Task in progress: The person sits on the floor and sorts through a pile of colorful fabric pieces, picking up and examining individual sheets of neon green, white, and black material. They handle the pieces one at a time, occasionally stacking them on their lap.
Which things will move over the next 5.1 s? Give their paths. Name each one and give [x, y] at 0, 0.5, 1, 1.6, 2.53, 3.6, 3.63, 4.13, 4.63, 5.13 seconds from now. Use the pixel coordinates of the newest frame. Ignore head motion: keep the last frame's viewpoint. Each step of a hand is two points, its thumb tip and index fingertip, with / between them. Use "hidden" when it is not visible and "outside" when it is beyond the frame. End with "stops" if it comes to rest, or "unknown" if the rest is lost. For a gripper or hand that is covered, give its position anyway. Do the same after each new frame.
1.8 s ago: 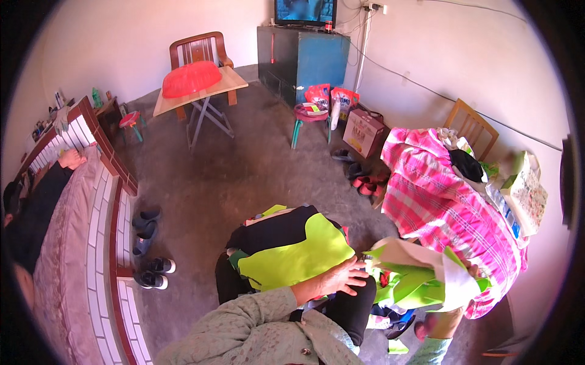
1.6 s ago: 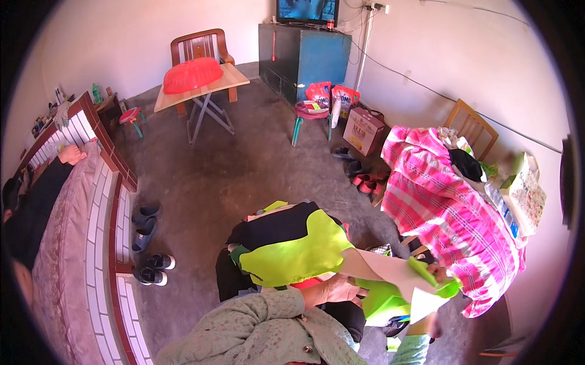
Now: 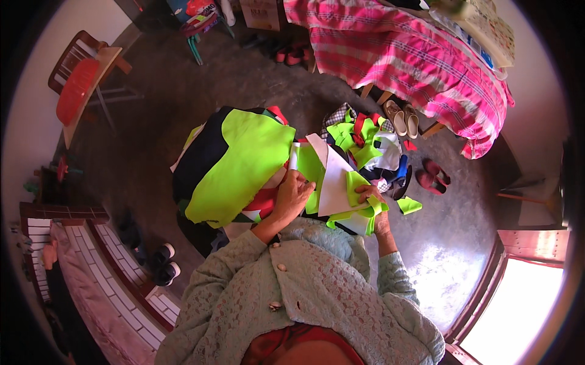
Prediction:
beige fabric piece: [335, 181] [337, 179] [339, 180] [337, 176] [335, 168] [330, 163] [330, 162] [327, 161] [335, 166] [338, 174]
rounded neon green fabric piece: [358, 210] [360, 202] [361, 200] [362, 197] [350, 194] [346, 196] [346, 195] [338, 201] [347, 200] [340, 204]
left hand: [313, 184]/[304, 179] [330, 161]/[330, 168] [333, 162]/[337, 166] [335, 167]/[336, 169] [339, 176]/[341, 177] [352, 183]/[348, 179] [352, 182]/[348, 180] [348, 183]/[348, 185] [343, 179]/[341, 182] [333, 179]/[339, 178]
right hand: [357, 204]/[361, 201] [361, 201]/[363, 199] [366, 204]/[361, 191] [360, 214]/[360, 184] [358, 191]/[360, 185] [343, 200]/[359, 181] [342, 200]/[359, 181] [340, 193]/[353, 180] [365, 177]/[363, 170] [365, 181]/[363, 179]

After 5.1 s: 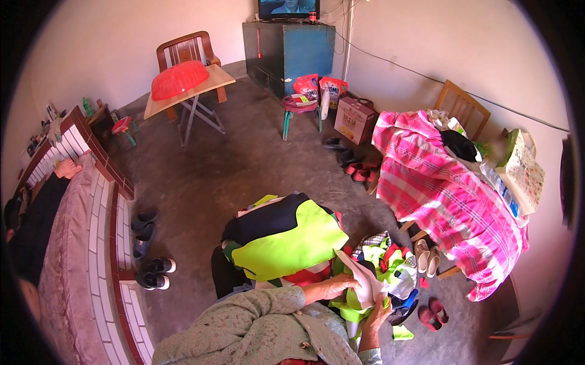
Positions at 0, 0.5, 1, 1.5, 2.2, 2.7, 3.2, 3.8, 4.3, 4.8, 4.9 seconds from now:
beige fabric piece: [363, 283] [365, 282] [363, 277] [363, 276] [363, 275] [311, 224] [283, 236] [265, 234] stops
rounded neon green fabric piece: [353, 307] [354, 312] [349, 305] [348, 301] [357, 301] [360, 291] stops
left hand: [358, 285]/[361, 286] [358, 294]/[366, 291] [358, 287]/[365, 285] [361, 284]/[363, 285] [355, 272]/[359, 271] [287, 225]/[290, 210] [262, 245]/[261, 228] [244, 242]/[238, 225] [287, 238]/[278, 220] unknown
right hand: [380, 296]/[379, 294] [387, 303]/[386, 298] [369, 300]/[381, 293] [358, 299]/[374, 291] stops

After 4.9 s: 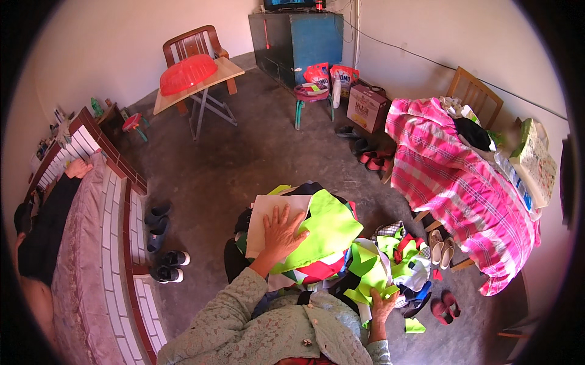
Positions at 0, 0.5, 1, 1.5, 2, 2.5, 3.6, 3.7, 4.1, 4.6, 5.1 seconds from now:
rounded neon green fabric piece: [373, 281] [373, 280] [374, 281] [373, 283] [374, 282] [373, 279] [373, 280] [373, 280] [371, 284] [370, 283] [363, 268]
curved white fabric piece: hidden hidden hidden hidden hidden hidden hidden hidden hidden [369, 312] [374, 291]
left hand: [307, 233]/[303, 214] [329, 239]/[324, 218] [367, 287]/[378, 272] [373, 275]/[376, 271] [367, 282]/[375, 280] [369, 276]/[371, 261] [371, 279]/[372, 277] [371, 279]/[372, 277] [369, 284]/[374, 281] [365, 281]/[373, 281] [351, 267]/[365, 261]
right hand: [373, 291]/[389, 284] [373, 291]/[389, 284] [373, 291]/[390, 284] [372, 291]/[389, 284] [373, 292]/[388, 284] [372, 292]/[390, 284] [372, 290]/[390, 283] [373, 290]/[391, 283] [374, 291]/[391, 283] [390, 295]/[391, 285] [378, 291]/[390, 282]

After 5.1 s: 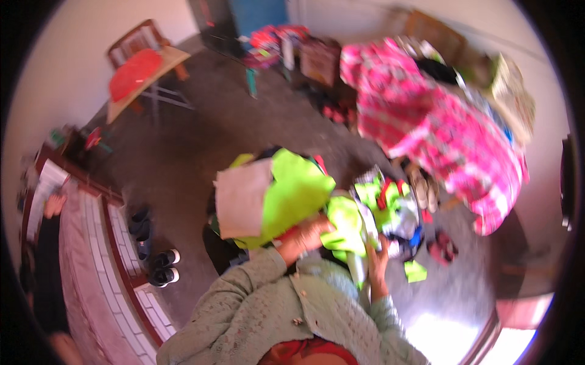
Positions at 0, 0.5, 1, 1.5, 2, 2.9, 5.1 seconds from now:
rounded neon green fabric piece: [345, 226] [340, 220] [297, 169] [286, 181] stops
curved white fabric piece: [364, 246] [364, 251] [366, 239] [367, 240] [367, 237] stops
left hand: [332, 227]/[345, 218] [321, 218]/[336, 202] [268, 165]/[276, 154] [264, 172]/[261, 163] [262, 178]/[259, 167] [291, 183]/[280, 164] [291, 183]/[279, 163]

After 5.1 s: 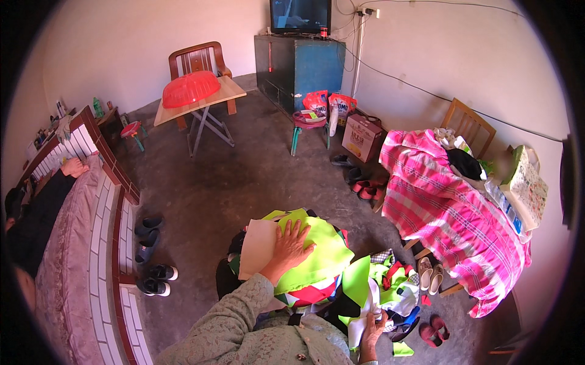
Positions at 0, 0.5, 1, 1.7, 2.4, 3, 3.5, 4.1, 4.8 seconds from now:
long pointed neon green fabric piece: [356, 280] [357, 281] [356, 280] [356, 280] [356, 281] [358, 280] [361, 279] [359, 290] [329, 259]

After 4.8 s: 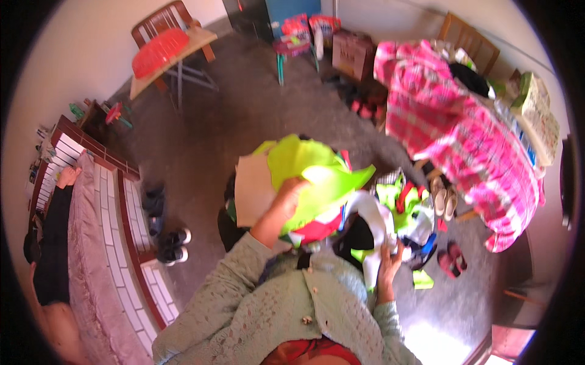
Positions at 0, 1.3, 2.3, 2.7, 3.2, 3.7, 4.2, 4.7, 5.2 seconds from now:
long pointed neon green fabric piece: [329, 189] [308, 189] [313, 188] [309, 190] stops
curved white fabric piece: [377, 228] [378, 228] [378, 225] [378, 226] [375, 230] [377, 237] [377, 239] [385, 241] [377, 240]
left hand: [314, 184]/[319, 182] [276, 220]/[265, 206] [315, 204]/[300, 177] [314, 202]/[300, 176] [347, 223]/[353, 197] [378, 230]/[388, 222] [374, 232]/[378, 226] [378, 223]/[378, 219] [378, 213]/[380, 208]

